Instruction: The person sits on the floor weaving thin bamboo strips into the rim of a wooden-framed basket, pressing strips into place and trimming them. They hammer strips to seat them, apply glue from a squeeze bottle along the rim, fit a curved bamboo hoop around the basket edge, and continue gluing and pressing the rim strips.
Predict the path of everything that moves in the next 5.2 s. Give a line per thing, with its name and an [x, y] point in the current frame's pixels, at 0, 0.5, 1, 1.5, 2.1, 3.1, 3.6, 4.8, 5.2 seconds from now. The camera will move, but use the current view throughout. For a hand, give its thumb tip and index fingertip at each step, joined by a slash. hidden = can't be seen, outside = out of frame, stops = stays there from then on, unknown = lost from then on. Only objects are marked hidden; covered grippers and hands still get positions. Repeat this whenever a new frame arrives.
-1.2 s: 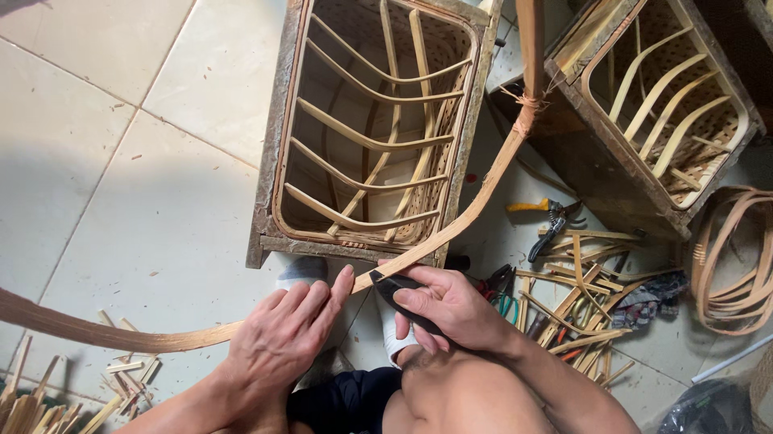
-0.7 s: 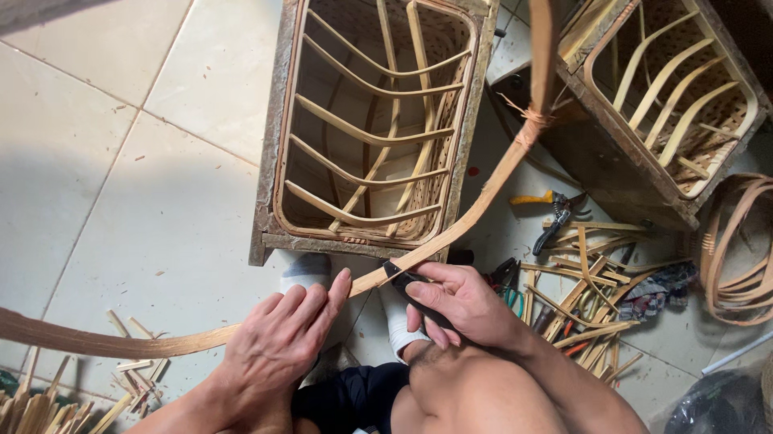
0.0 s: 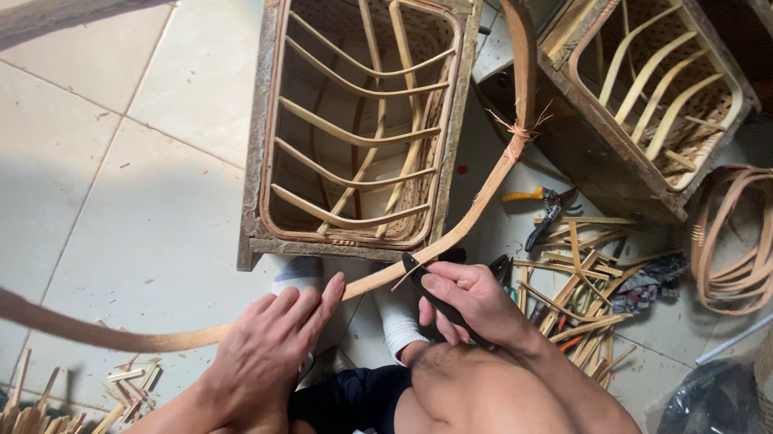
curved bamboo hoop: [366, 283] [351, 254] [345, 255] [118, 192] [150, 206] stops
black-bladed knife: [431, 289] [510, 257] [467, 240] stops
thin bamboo sliver: [406, 276] [400, 262] [394, 249] [389, 237] [383, 246] [387, 241] [392, 244] [386, 252] [387, 247]
left hand: [307, 331]/[334, 267] [311, 285]/[332, 245] [286, 281]/[317, 243] [135, 244]/[97, 224] [370, 297]/[372, 274] [377, 291]/[371, 258] [371, 295]/[371, 270] [385, 305]/[382, 286] [386, 300]/[373, 285]
right hand: [426, 277]/[419, 299] [507, 254]/[504, 252] [433, 248]/[425, 241] [398, 244]/[397, 235] [392, 248]/[392, 244] [417, 252]/[408, 239] [418, 246]/[412, 238] [475, 190]/[484, 161] [472, 205]/[480, 190]

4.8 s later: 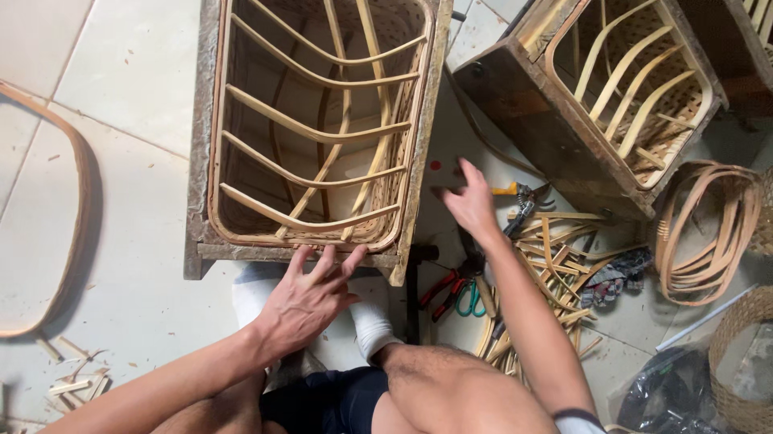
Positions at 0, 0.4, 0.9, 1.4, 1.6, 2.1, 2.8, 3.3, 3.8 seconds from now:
glue squeeze bottle with red nozzle: hidden [461, 194] [428, 254] [424, 252] [427, 250] [429, 254] [405, 251] [393, 249] [382, 250]
thin bamboo sliver: [354, 251] [354, 246] [356, 245] [357, 245] [357, 244] [354, 244] [343, 241] [334, 239] [329, 240]
left hand: [351, 307]/[349, 286] [353, 301]/[340, 286] [346, 298]/[342, 280] [345, 298]/[344, 278] [346, 297]/[346, 271] [343, 297]/[343, 274] [340, 294]/[338, 265] [332, 292]/[336, 272] [331, 290]/[324, 275]
right hand: [447, 185]/[457, 155] [443, 202]/[451, 187] [430, 268]/[427, 236] [433, 268]/[425, 236] [437, 265]/[430, 234] [433, 269]/[430, 234] [413, 265]/[409, 234] [401, 265]/[397, 234] [389, 269]/[385, 237]

